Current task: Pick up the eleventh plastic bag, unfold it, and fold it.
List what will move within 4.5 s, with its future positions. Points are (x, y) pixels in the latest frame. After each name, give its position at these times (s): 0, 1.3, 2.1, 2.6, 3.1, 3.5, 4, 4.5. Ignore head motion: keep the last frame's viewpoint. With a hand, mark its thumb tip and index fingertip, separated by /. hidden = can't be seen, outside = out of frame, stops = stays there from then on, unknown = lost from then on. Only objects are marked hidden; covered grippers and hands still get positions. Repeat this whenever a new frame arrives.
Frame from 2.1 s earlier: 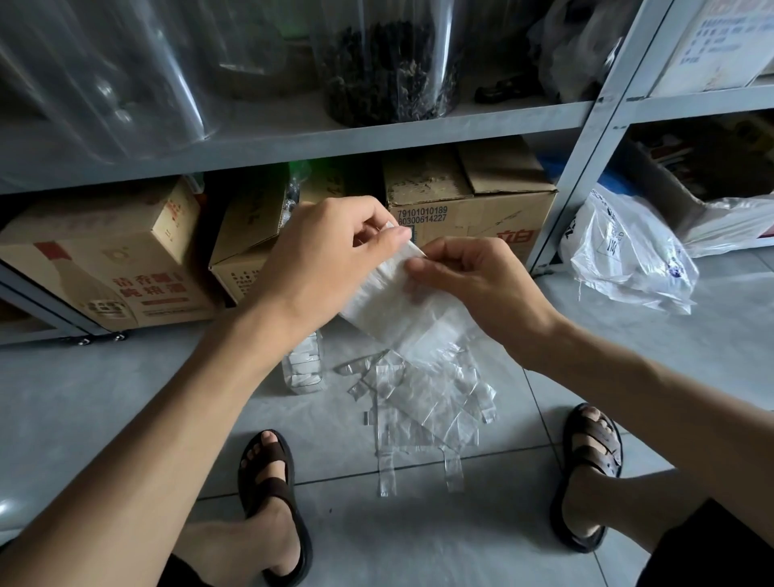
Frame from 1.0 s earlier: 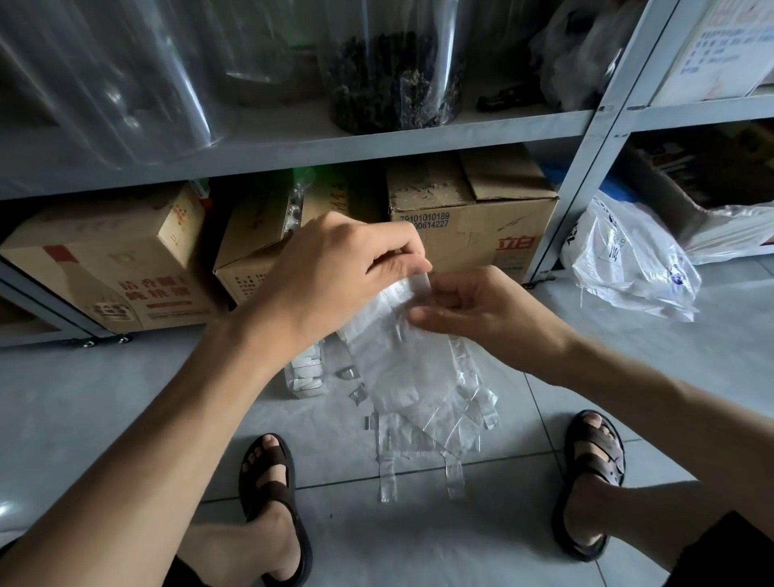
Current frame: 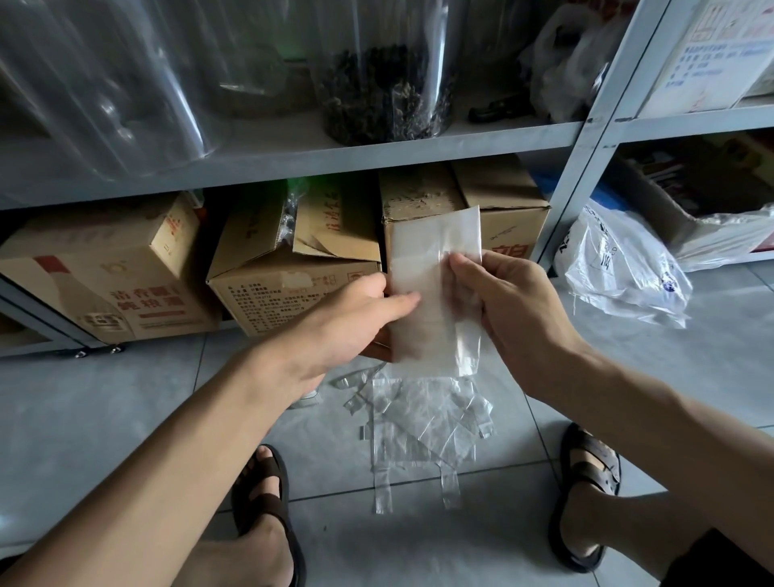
clear plastic bag: (435, 294) (415, 308) (429, 286) (428, 315) (419, 319) (429, 301) (423, 313) (419, 297)
left hand: (416, 293)/(425, 299) (388, 296)/(388, 290) (374, 296)/(393, 282) (362, 280)/(399, 278) (394, 293)/(399, 304) (395, 307)/(398, 317) (401, 310)/(398, 311) (395, 297)/(396, 289)
right hand: (451, 259)/(438, 276) (452, 299)/(443, 290) (465, 286)/(469, 288) (464, 289)/(462, 292) (461, 265)/(439, 267) (459, 285)/(454, 264) (444, 293)/(435, 278) (441, 302)/(434, 304)

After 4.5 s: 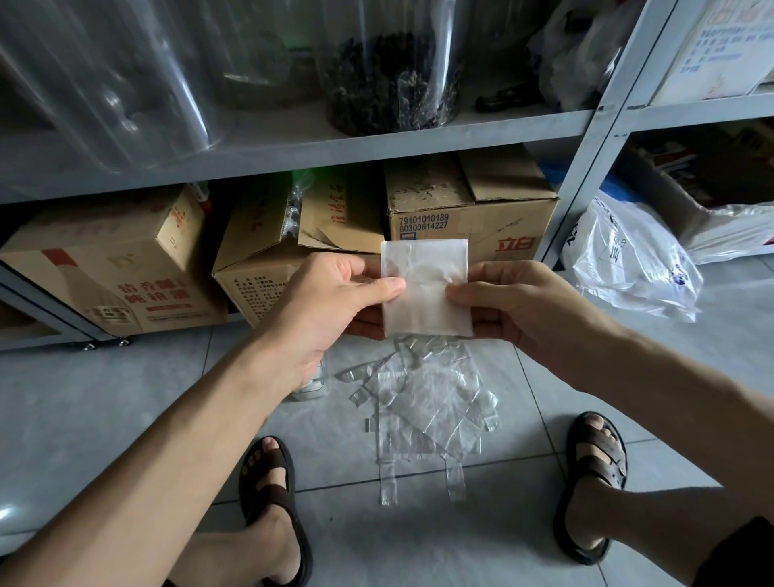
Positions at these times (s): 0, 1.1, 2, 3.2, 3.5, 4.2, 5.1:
clear plastic bag: (426, 288) (442, 299) (446, 308) (422, 303) (432, 331) (429, 297) (436, 301)
left hand: (402, 288)/(403, 281) (387, 290)/(411, 294) (428, 321)/(435, 299) (399, 303)/(411, 277) (407, 322)/(428, 288) (428, 307)/(424, 294) (415, 299)/(430, 292)
right hand: (448, 294)/(441, 296) (472, 287)/(463, 291) (437, 322)/(442, 318) (466, 297)/(460, 293) (443, 322)/(437, 312) (446, 309)/(448, 298) (452, 297)/(451, 294)

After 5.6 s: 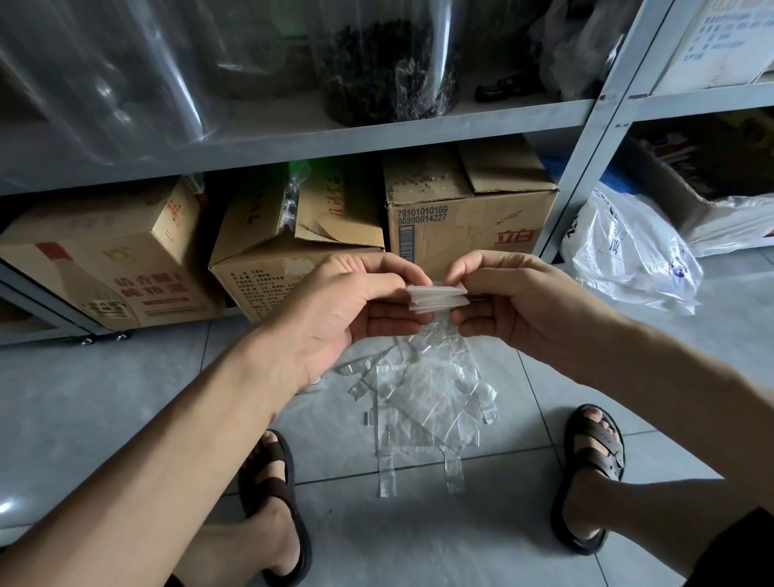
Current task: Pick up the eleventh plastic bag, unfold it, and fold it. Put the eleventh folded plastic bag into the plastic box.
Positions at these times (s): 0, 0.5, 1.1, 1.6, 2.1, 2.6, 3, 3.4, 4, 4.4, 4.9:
clear plastic bag: (437, 298) (431, 299) (419, 286) (331, 299) (258, 307) (274, 355) (288, 367) (292, 371) hidden hidden hidden
left hand: (406, 292)/(428, 292) (422, 283)/(427, 291) (401, 300)/(404, 281) (344, 307)/(346, 293) (285, 328)/(278, 315) (281, 365)/(278, 348) (277, 362)/(273, 359) (282, 353)/(276, 362) (309, 357)/(310, 356) (340, 370)/(341, 372) (352, 376)/(353, 379)
right hand: (453, 285)/(449, 286) (445, 287)/(445, 290) (431, 303)/(433, 285) (353, 318)/(363, 304) (290, 333)/(283, 326) (296, 357)/(286, 364) (325, 389)/(317, 392) (306, 386)/(303, 384) (384, 373)/(378, 361) (415, 414)/(417, 389) (411, 383)/(413, 386)

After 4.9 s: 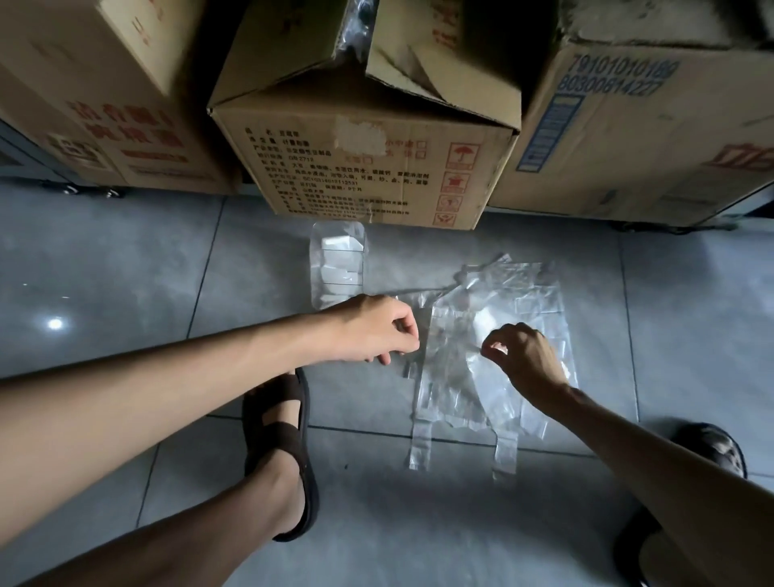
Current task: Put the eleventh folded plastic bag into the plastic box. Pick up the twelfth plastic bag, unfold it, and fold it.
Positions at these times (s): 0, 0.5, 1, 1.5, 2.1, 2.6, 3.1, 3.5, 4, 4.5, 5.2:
clear plastic bag: (505, 345) (594, 312) outside outside outside outside outside outside outside outside outside
left hand: (418, 341)/(417, 344) (657, 307)/(588, 279) unknown
right hand: (485, 347)/(486, 352) (643, 273)/(662, 283) unknown

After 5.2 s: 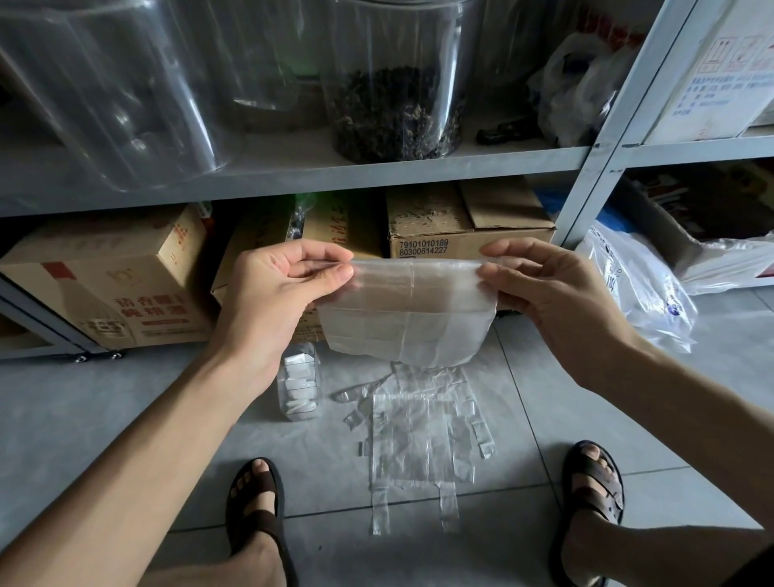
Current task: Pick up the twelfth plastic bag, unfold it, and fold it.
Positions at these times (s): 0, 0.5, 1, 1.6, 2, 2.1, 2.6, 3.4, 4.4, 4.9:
clear plastic bag: (408, 310) (411, 316) (403, 298) (406, 304) (420, 305) (421, 307) (442, 320) (408, 342) (384, 357) (383, 368)
left hand: (349, 276)/(349, 258) (350, 274)/(351, 267) (344, 242)/(343, 254) (338, 242)/(339, 256) (373, 302)/(374, 295) (382, 324)/(380, 312) (415, 337)/(431, 276) (401, 326)/(413, 312) (397, 321)/(406, 301) (402, 328)/(407, 314)
right hand: (486, 274)/(482, 255) (483, 274)/(486, 264) (485, 262)/(480, 278) (485, 258)/(482, 268) (485, 255)/(479, 267) (481, 257)/(475, 267) (467, 266)/(463, 275) (462, 318)/(451, 340) (391, 327)/(405, 307) (385, 330)/(396, 321)

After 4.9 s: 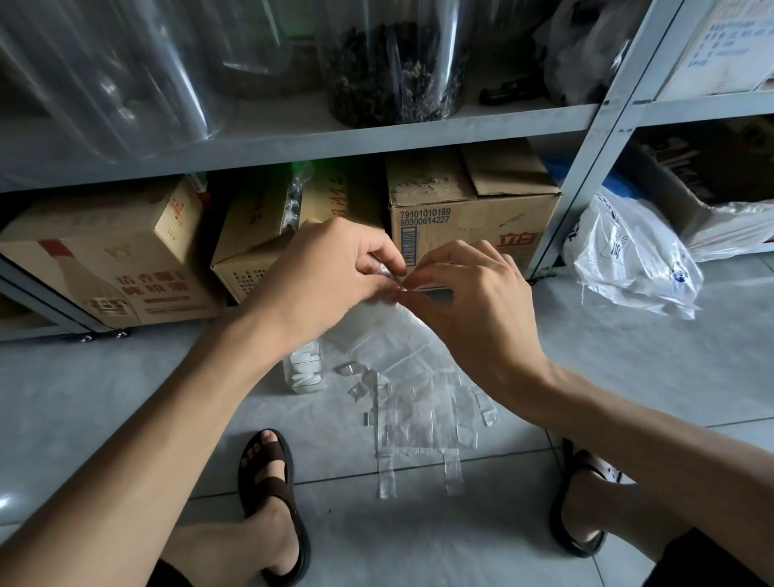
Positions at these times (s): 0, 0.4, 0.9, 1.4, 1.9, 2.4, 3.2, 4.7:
clear plastic bag: (387, 332) (390, 332) (390, 325) (391, 303) (376, 285) (375, 291) (401, 337) (418, 270)
left hand: (406, 292)/(410, 277) (405, 288)/(407, 280) (410, 276)/(400, 264) (381, 230)/(379, 241) (358, 215)/(357, 226) (368, 224)/(364, 235) (395, 253)/(388, 261) (388, 270)/(391, 256)
right hand: (389, 294)/(399, 286) (406, 290)/(408, 295) (414, 283)/(416, 286) (425, 280)/(426, 277) (435, 283)/(429, 283) (428, 306)/(429, 294) (405, 292)/(400, 304) (454, 265)/(453, 263)

